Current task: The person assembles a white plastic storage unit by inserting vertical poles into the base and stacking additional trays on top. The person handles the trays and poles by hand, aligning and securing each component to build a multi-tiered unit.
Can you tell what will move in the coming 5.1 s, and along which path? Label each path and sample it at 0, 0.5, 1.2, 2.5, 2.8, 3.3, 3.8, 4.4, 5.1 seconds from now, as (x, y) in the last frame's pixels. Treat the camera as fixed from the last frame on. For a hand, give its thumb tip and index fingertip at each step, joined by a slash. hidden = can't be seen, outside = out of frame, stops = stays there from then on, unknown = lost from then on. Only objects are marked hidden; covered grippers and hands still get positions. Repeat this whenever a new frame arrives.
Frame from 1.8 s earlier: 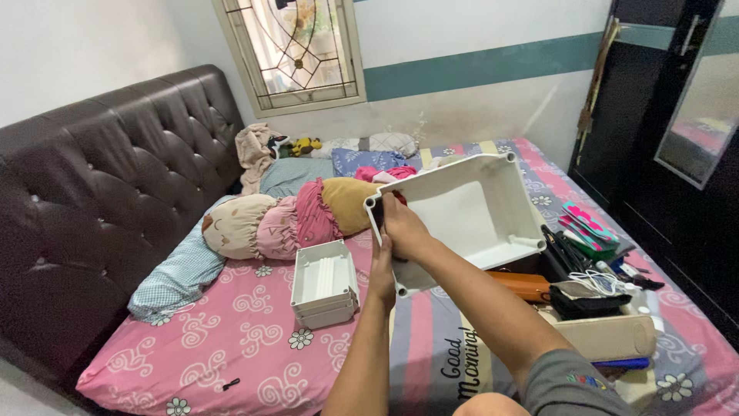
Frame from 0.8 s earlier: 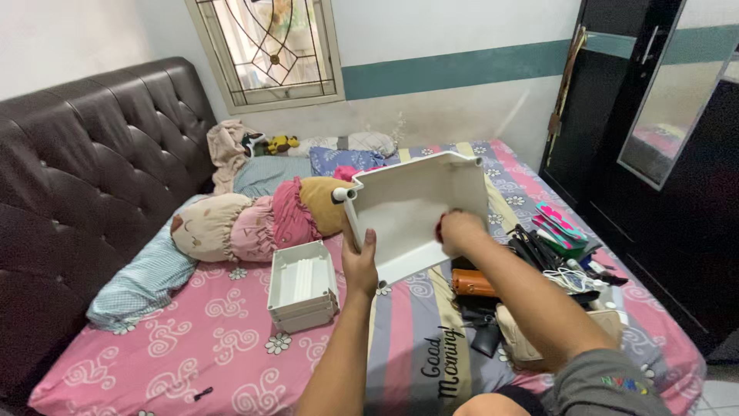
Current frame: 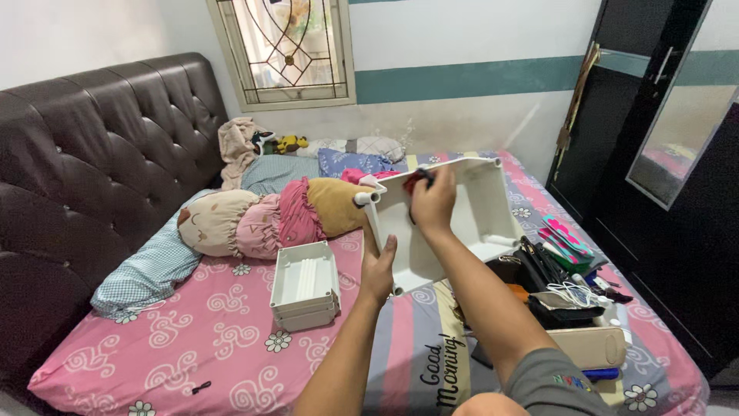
white plastic base tray with wheels: (448, 225) (423, 224) (425, 218) (406, 206) (392, 200) (404, 214) (377, 261) (389, 262) (381, 268)
red cleaning cloth: (417, 181) (457, 153) (460, 173) hidden (406, 227) (435, 245) (414, 262) (430, 271) (439, 271)
left hand: (392, 239)/(364, 215) (375, 239)/(359, 217) (383, 230)/(355, 207) (364, 224)/(341, 206) (353, 229)/(333, 221) (375, 255)/(378, 264) (389, 302)/(385, 305) (360, 278)/(349, 268) (346, 277)/(341, 269)
right hand: (424, 178)/(430, 172) (453, 177)/(451, 169) (454, 196)/(452, 190) (434, 243)/(429, 237) (411, 230)/(414, 229) (425, 249)/(429, 249) (411, 266)/(417, 264) (427, 280)/(429, 276) (419, 267)/(427, 260)

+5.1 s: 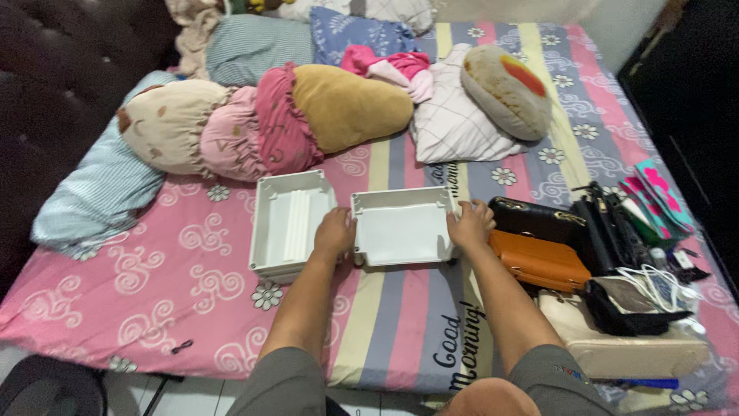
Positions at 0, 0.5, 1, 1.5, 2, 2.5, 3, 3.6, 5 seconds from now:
white plastic base tray with wheels: (403, 228) (405, 223) (405, 223) (405, 223) (405, 223) (405, 223) (398, 224) (399, 223) (414, 174)
white plastic pole: (305, 226) (305, 226) (313, 207) (307, 223) (304, 224) (434, 178) (479, 212) (463, 216) (337, 195)
left hand: (354, 222)/(348, 210) (287, 242)/(274, 230) (285, 241)/(276, 229) (289, 243)/(276, 234) (285, 242)/(274, 233) (322, 228)/(314, 215) (442, 249)/(437, 246) (445, 248)/(442, 247) (360, 167)/(371, 203)
right hand: (449, 217)/(460, 206) (311, 226)/(321, 216) (310, 245)/(331, 224) (316, 229)/(326, 225) (310, 249)/(322, 244) (418, 205)/(423, 203) (457, 231)/(460, 227) (454, 238)/(456, 231) (430, 226)/(453, 205)

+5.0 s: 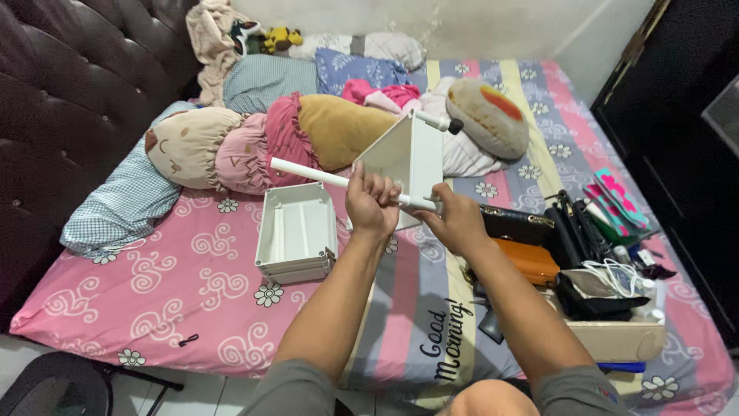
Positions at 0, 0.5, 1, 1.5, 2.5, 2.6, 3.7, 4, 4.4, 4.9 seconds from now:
white plastic base tray with wheels: (398, 168) (402, 161) (409, 175) (425, 183) (390, 166) (385, 165) (247, 140) (254, 136) (306, 141) (362, 130)
white plastic pole: (335, 180) (325, 165) (344, 157) (352, 141) (455, 83) (456, 82) (306, 58) (324, 44) (394, 48) (495, 30)
white plastic pole: (304, 230) (304, 230) (304, 230) (304, 230) hidden hidden (315, 221) (351, 178) (469, 146) (547, 176)
left hand: (354, 163)/(364, 193) (354, 150)/(364, 177) (378, 146)/(381, 173) (371, 118)/(377, 153) (310, 166)/(317, 176) (298, 169)/(324, 180) (238, 192)/(233, 186) (243, 186)/(236, 178) (314, 173)/(283, 175) (389, 176)/(326, 167)
right hand: (414, 214)/(433, 196) (412, 205)/(436, 199) (419, 210)/(440, 203) (430, 201)/(453, 195) (457, 171)/(462, 178) (454, 169)/(456, 177) (322, 241)/(328, 236) (339, 208)/(346, 209) (436, 156)/(432, 168) (476, 157)/(468, 191)

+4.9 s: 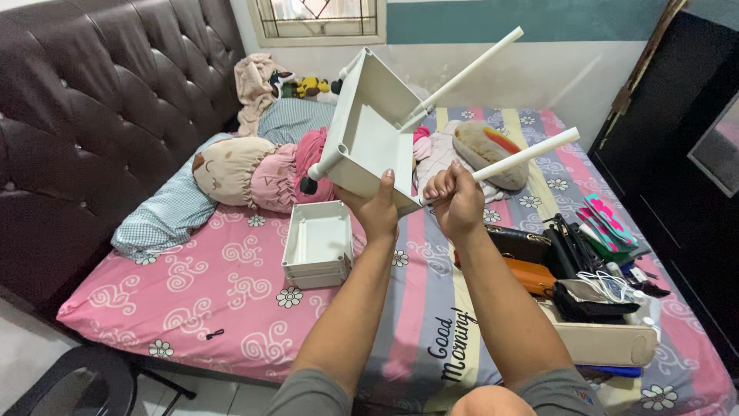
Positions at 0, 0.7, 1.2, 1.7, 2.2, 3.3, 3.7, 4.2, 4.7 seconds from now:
white plastic base tray with wheels: (372, 136) (368, 140) (366, 146) (364, 138) (369, 140) (410, 186) (420, 180) (416, 186) (404, 181)
white plastic pole: (470, 68) (470, 71) (454, 72) (473, 64) (476, 58) (485, 111) (496, 131) (494, 127) (485, 125)
white plastic pole: (506, 164) (492, 174) (486, 163) (493, 177) (498, 197) (330, 149) (336, 146) (338, 131) (324, 133)
left hand: (391, 175)/(341, 169) (387, 179)/(340, 177) (386, 180)/(349, 175) (383, 186)/(345, 176) (381, 186)/(352, 180) (346, 173)/(373, 178) (340, 175)/(354, 177) (352, 160)/(357, 175) (353, 173)/(337, 166)
right hand: (459, 161)/(454, 187) (441, 178)/(444, 204) (452, 152)/(449, 183) (452, 175)/(451, 200) (452, 189)/(450, 208) (457, 185)/(478, 165) (473, 192)/(491, 177) (466, 194)/(483, 180) (458, 189)/(474, 175)

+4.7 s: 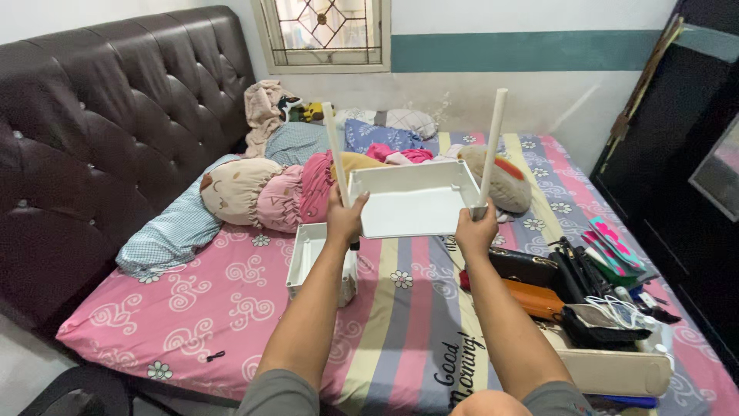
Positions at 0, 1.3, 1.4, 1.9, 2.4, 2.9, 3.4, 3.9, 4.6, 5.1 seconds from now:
white plastic base tray with wheels: (413, 200) (283, 192) (288, 192) (289, 188) (304, 178) (392, 172) (409, 202) (385, 180) (385, 178) (379, 174)
white plastic pole: (492, 147) (321, 131) (330, 133) (329, 121) (330, 102) (458, 74) (417, 101) (402, 77) (410, 66) (401, 60)
white plastic pole: (336, 154) (226, 219) (231, 218) (232, 211) (257, 206) (436, 157) (492, 174) (518, 161) stops
white plastic pole: hidden (321, 254) (322, 254) (321, 256) (376, 204) (461, 170) (523, 185) (514, 202) (514, 213) (510, 219)
left hand: (363, 192)/(348, 185) (267, 230)/(246, 230) (269, 230)/(251, 228) (273, 225)/(247, 224) (299, 218)/(273, 221) (320, 228)/(328, 231) (398, 224)/(405, 226) (421, 217)/(388, 220) stops
right hand: (466, 208)/(482, 195) (316, 278)/(330, 273) (319, 277)/(330, 274) (322, 282)/(331, 274) (356, 221)/(351, 226) (424, 205)/(430, 200) (513, 202)/(495, 213) (483, 201)/(482, 223) (473, 220)/(476, 235) (466, 225)/(471, 237)

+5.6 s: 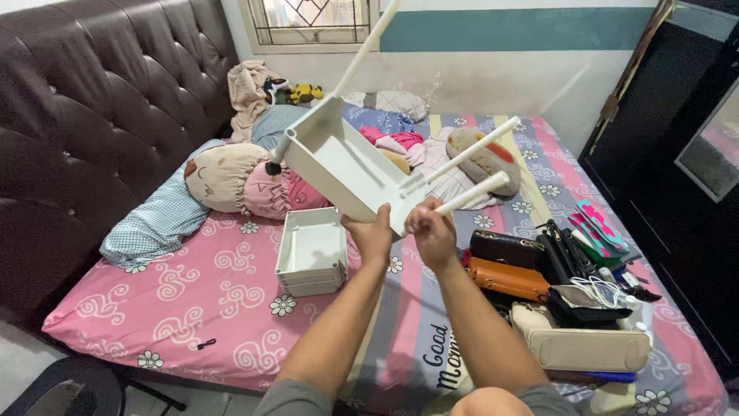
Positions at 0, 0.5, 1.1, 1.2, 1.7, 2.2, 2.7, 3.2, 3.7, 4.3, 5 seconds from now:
white plastic base tray with wheels: (346, 165) (361, 163) (344, 179) (350, 180) (365, 184) (353, 201) (266, 191) (242, 194) (268, 177) (345, 179) (356, 179)
white plastic pole: (366, 49) (389, 48) (315, 79) (324, 76) (328, 80) (285, 132) (204, 165) (178, 187) (215, 160) (302, 134) (320, 133)
white plastic pole: (471, 150) (499, 160) (432, 121) (443, 126) (429, 112) (389, 105) (257, 108) (217, 113) (257, 95) (352, 72) (370, 67)
white plastic pole: (464, 199) (479, 198) (425, 171) (443, 179) (477, 153) (446, 145) (316, 124) (282, 122) (321, 111) (424, 103) (444, 106)
white plastic pole: hidden hidden hidden hidden hidden hidden hidden (302, 238) (359, 182) (414, 165) (426, 170)
left hand: (386, 205)/(354, 207) (392, 201)/(364, 208) (379, 197)/(359, 211) (388, 202)/(361, 212) (303, 229)/(315, 228) (312, 204)/(296, 208) (261, 213)/(247, 216) (244, 219)/(225, 234) (268, 203)/(258, 207) (350, 202)/(332, 211) (362, 206)/(343, 217)
right hand: (423, 210)/(426, 215) (447, 192)/(443, 214) (384, 214)/(424, 206) (394, 207)/(415, 205) (426, 193)/(421, 181) (412, 187)/(411, 180) (331, 235)/(335, 234) (299, 259)/(311, 255) (346, 198)/(347, 193) (387, 170)/(397, 193) (390, 194)/(407, 209)

